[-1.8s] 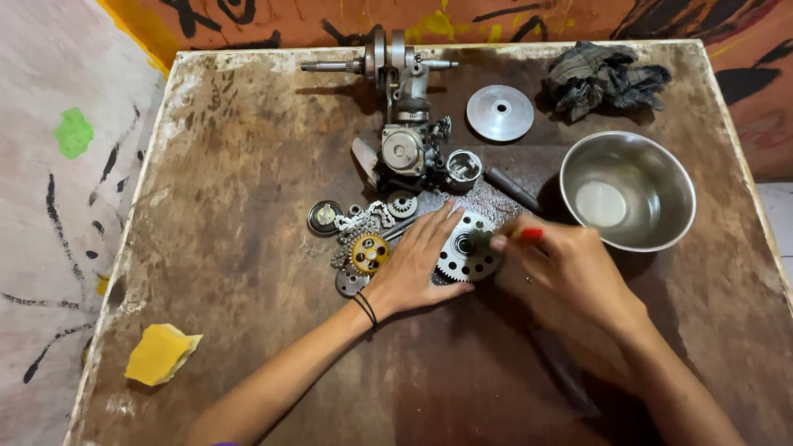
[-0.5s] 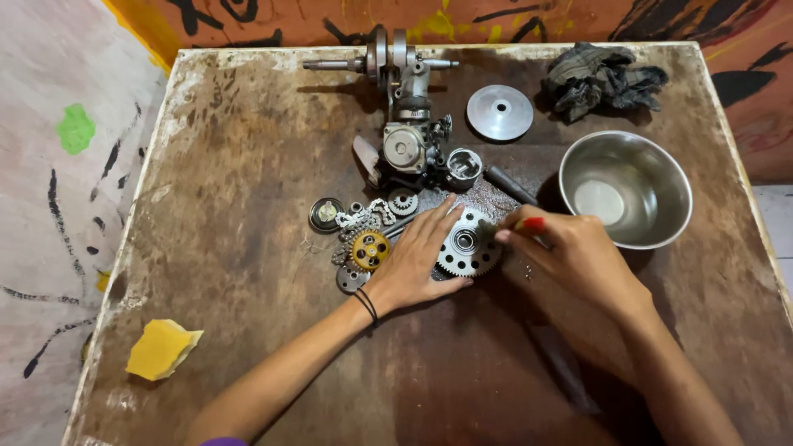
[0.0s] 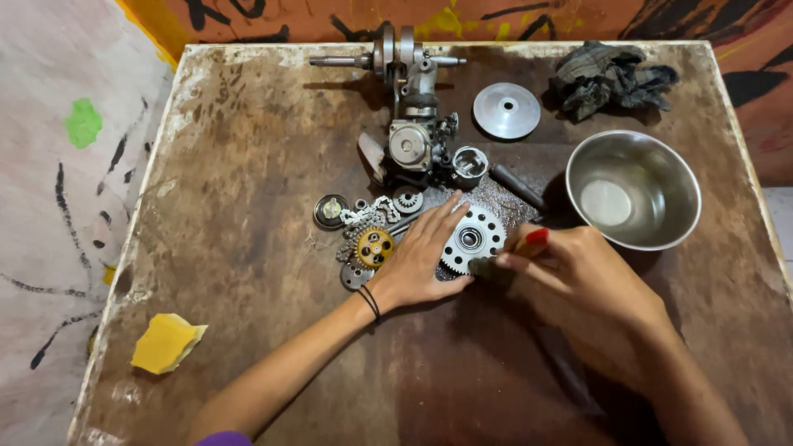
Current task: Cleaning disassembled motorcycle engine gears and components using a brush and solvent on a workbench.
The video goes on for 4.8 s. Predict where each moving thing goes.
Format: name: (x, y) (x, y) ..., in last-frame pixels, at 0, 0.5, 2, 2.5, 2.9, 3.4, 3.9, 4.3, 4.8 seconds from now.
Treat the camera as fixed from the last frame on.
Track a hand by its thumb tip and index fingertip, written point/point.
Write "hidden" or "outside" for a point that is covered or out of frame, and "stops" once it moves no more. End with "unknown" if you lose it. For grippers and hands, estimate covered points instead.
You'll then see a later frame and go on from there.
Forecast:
wooden paintbrush with red tip: (513, 253) (509, 241) (526, 240) (525, 235) (523, 253) (526, 244) (514, 239) (509, 258) (514, 247)
left hand: (469, 279)/(465, 201) (440, 226)/(439, 187) (446, 225)/(438, 187) (463, 244)/(443, 191) (449, 228)/(444, 191) (447, 227)/(443, 192) (446, 226)/(441, 189) stops
right hand: (506, 264)/(509, 259) (504, 255)/(511, 245) (514, 247)/(529, 245) (512, 242)/(519, 238) (512, 265)/(519, 260) (508, 253)/(524, 253) (505, 254)/(515, 245) (501, 273)/(502, 263) (506, 259)/(514, 250)

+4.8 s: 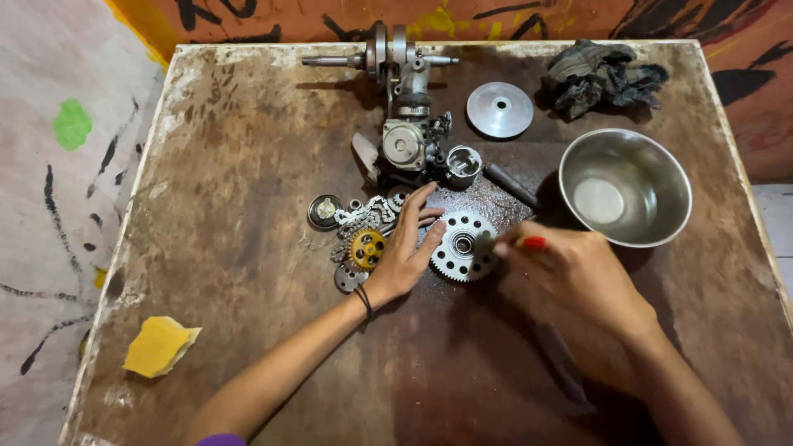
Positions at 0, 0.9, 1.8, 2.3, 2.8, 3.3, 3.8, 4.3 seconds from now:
wooden paintbrush with red tip: (511, 244) (501, 255) (516, 236) (523, 230) (540, 211) (543, 204) (528, 219) (540, 213)
right hand: (502, 255)/(510, 247) (494, 262)/(498, 258) (507, 239)/(514, 233) (514, 230)/(516, 225) (536, 202)/(535, 205) (535, 197)/(542, 195) (522, 216)/(529, 211) (530, 215)/(536, 211)

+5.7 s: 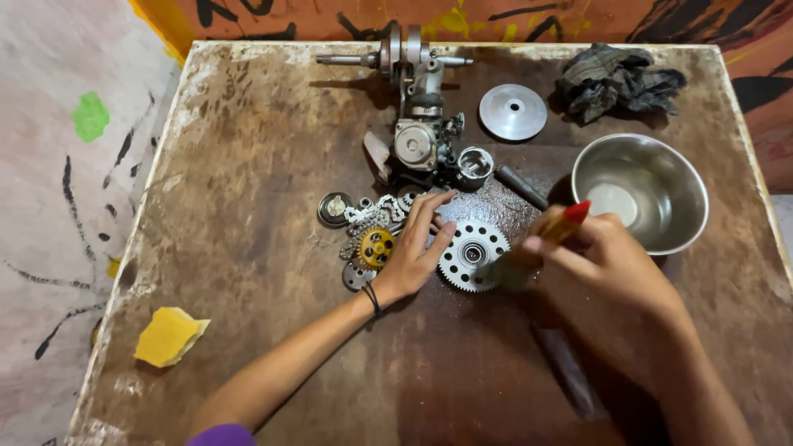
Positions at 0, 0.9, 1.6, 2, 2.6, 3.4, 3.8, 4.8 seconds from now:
wooden paintbrush with red tip: (541, 242) (536, 240) (539, 226) (548, 223) (535, 234) (544, 219) (528, 239) (537, 223)
right hand: (532, 247)/(535, 248) (528, 241)/(533, 241) (531, 224)/(544, 221) (539, 222)/(549, 217) (528, 231)/(530, 228) (533, 215)/(548, 210) (527, 232)/(533, 228) (530, 220)/(537, 216)

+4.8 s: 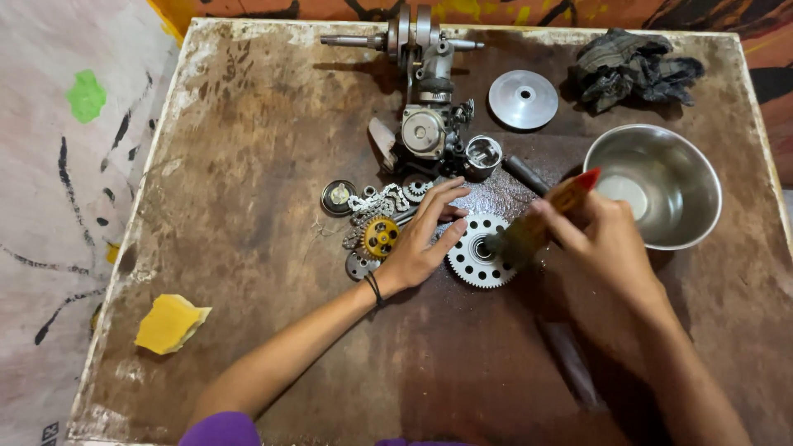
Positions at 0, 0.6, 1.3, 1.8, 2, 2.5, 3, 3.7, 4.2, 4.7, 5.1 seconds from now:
wooden paintbrush with red tip: (548, 216) (552, 220) (553, 216) (555, 210) (544, 232) (548, 234) (566, 230) (511, 250) (522, 240) (530, 248) (543, 217)
right hand: (541, 212)/(547, 208) (541, 221)/(547, 214) (542, 219)/(551, 212) (545, 212)/(560, 204) (533, 235)/(543, 230) (536, 242)/(544, 242) (555, 240)/(548, 236) (504, 267)/(510, 257) (516, 245)/(533, 241) (516, 257)/(517, 252) (533, 220)/(545, 219)

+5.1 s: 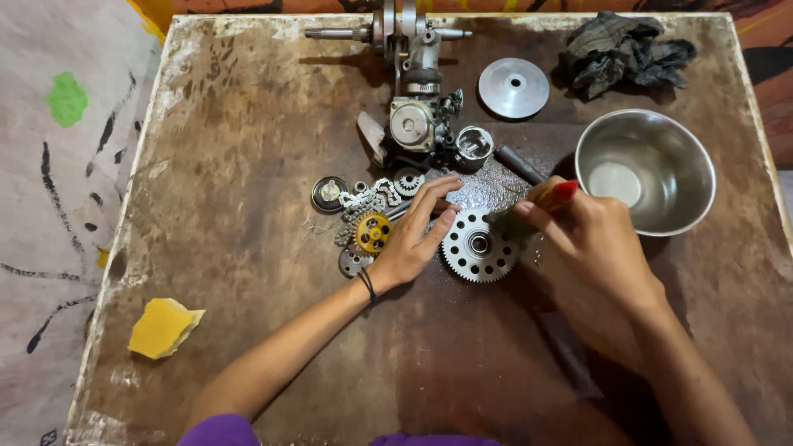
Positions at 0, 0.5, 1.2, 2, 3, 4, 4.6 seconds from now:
wooden paintbrush with red tip: (535, 207) (512, 256) (543, 203) (521, 244) (536, 216) (528, 237) (532, 233)
right hand: (525, 210)/(537, 209) (499, 272)/(499, 261) (532, 200)/(542, 199) (510, 255)/(513, 248) (526, 216)/(530, 214) (520, 246)/(523, 233) (522, 237)/(531, 233)

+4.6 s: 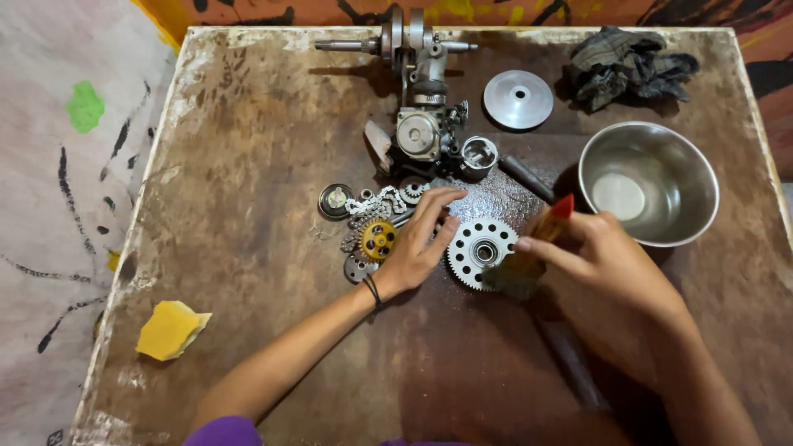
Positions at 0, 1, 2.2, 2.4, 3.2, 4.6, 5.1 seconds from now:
wooden paintbrush with red tip: (537, 243) (546, 219) (555, 214) (539, 231) (540, 238) hidden hidden
right hand: (527, 247)/(536, 242) (536, 221)/(548, 216) (547, 217)/(557, 210) (533, 236)/(535, 229) (530, 244)/(531, 238) unknown

